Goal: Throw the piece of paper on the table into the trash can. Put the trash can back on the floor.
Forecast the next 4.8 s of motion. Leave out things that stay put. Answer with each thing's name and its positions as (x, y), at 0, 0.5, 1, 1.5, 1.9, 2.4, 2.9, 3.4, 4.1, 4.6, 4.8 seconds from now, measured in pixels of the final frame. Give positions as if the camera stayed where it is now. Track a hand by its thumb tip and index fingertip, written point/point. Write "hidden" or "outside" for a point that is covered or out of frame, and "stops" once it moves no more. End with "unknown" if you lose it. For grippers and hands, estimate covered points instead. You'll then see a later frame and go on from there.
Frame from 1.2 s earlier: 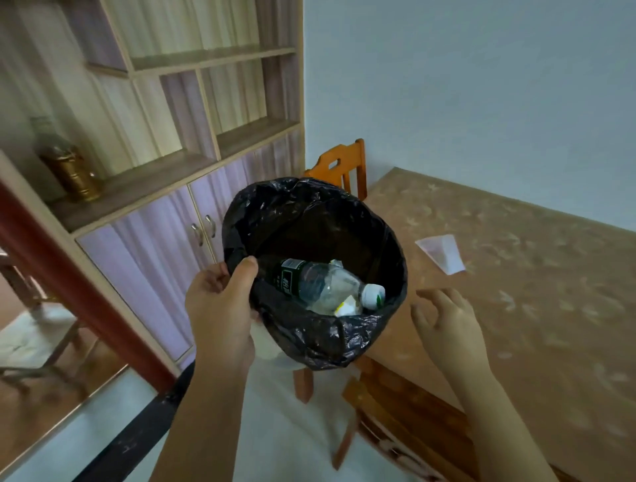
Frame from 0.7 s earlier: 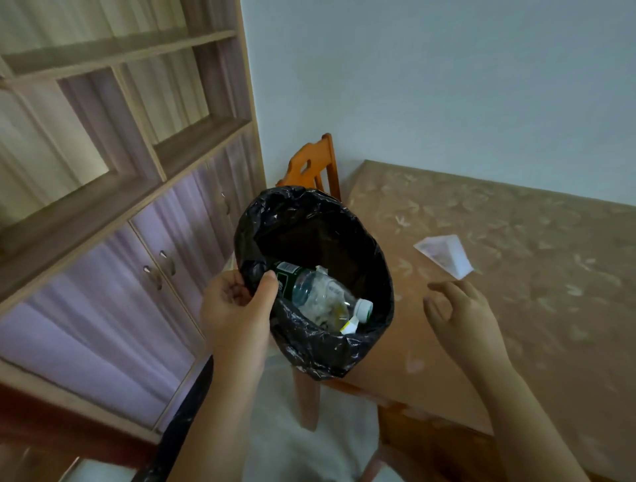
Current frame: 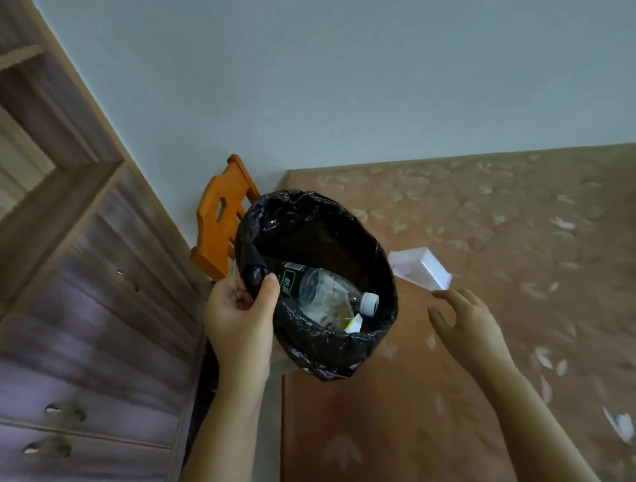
trash can with black liner: (315, 283) (326, 218) (334, 214) (330, 222) (326, 229) (314, 251) (297, 261) (297, 304) outside hidden outside
translucent white triangular wrapper: (419, 268) (419, 268) (409, 264) (415, 252) (393, 210) (309, 226) (300, 228) (306, 272) stops
left hand: (271, 273)/(267, 283) (297, 207)/(293, 212) (302, 207)/(302, 209) (297, 210)/(293, 216) (294, 215)/(290, 218) (278, 236)/(272, 237) (257, 246)/(253, 252) (245, 288)/(242, 290) outside unknown
right hand: (430, 309)/(434, 294) (425, 272)/(432, 259) (417, 267)/(423, 246) (422, 249)/(441, 235) (406, 209)/(428, 190) (319, 228)/(330, 196) (328, 244)/(331, 223) (411, 316)/(421, 292) outside outside outside

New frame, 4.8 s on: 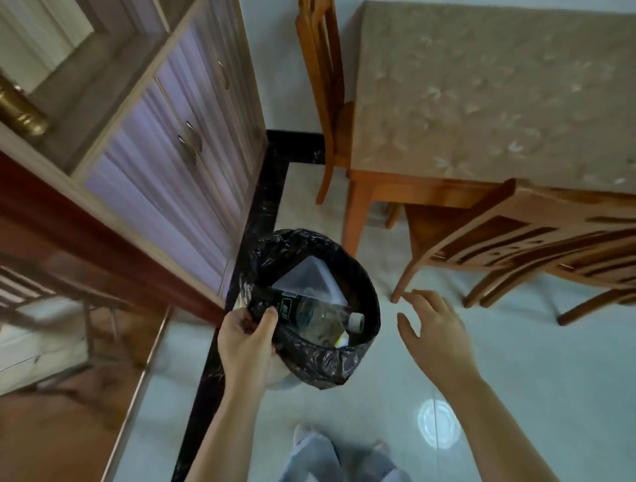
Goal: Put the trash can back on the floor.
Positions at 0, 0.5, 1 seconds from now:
trash can with black liner: (310, 308) (359, 411) (359, 405)
left hand: (269, 306)/(265, 317) (326, 412)/(321, 422) (334, 415)/(333, 420)
right hand: (401, 315)/(404, 295) (416, 424)/(417, 405) (397, 432)/(400, 417)

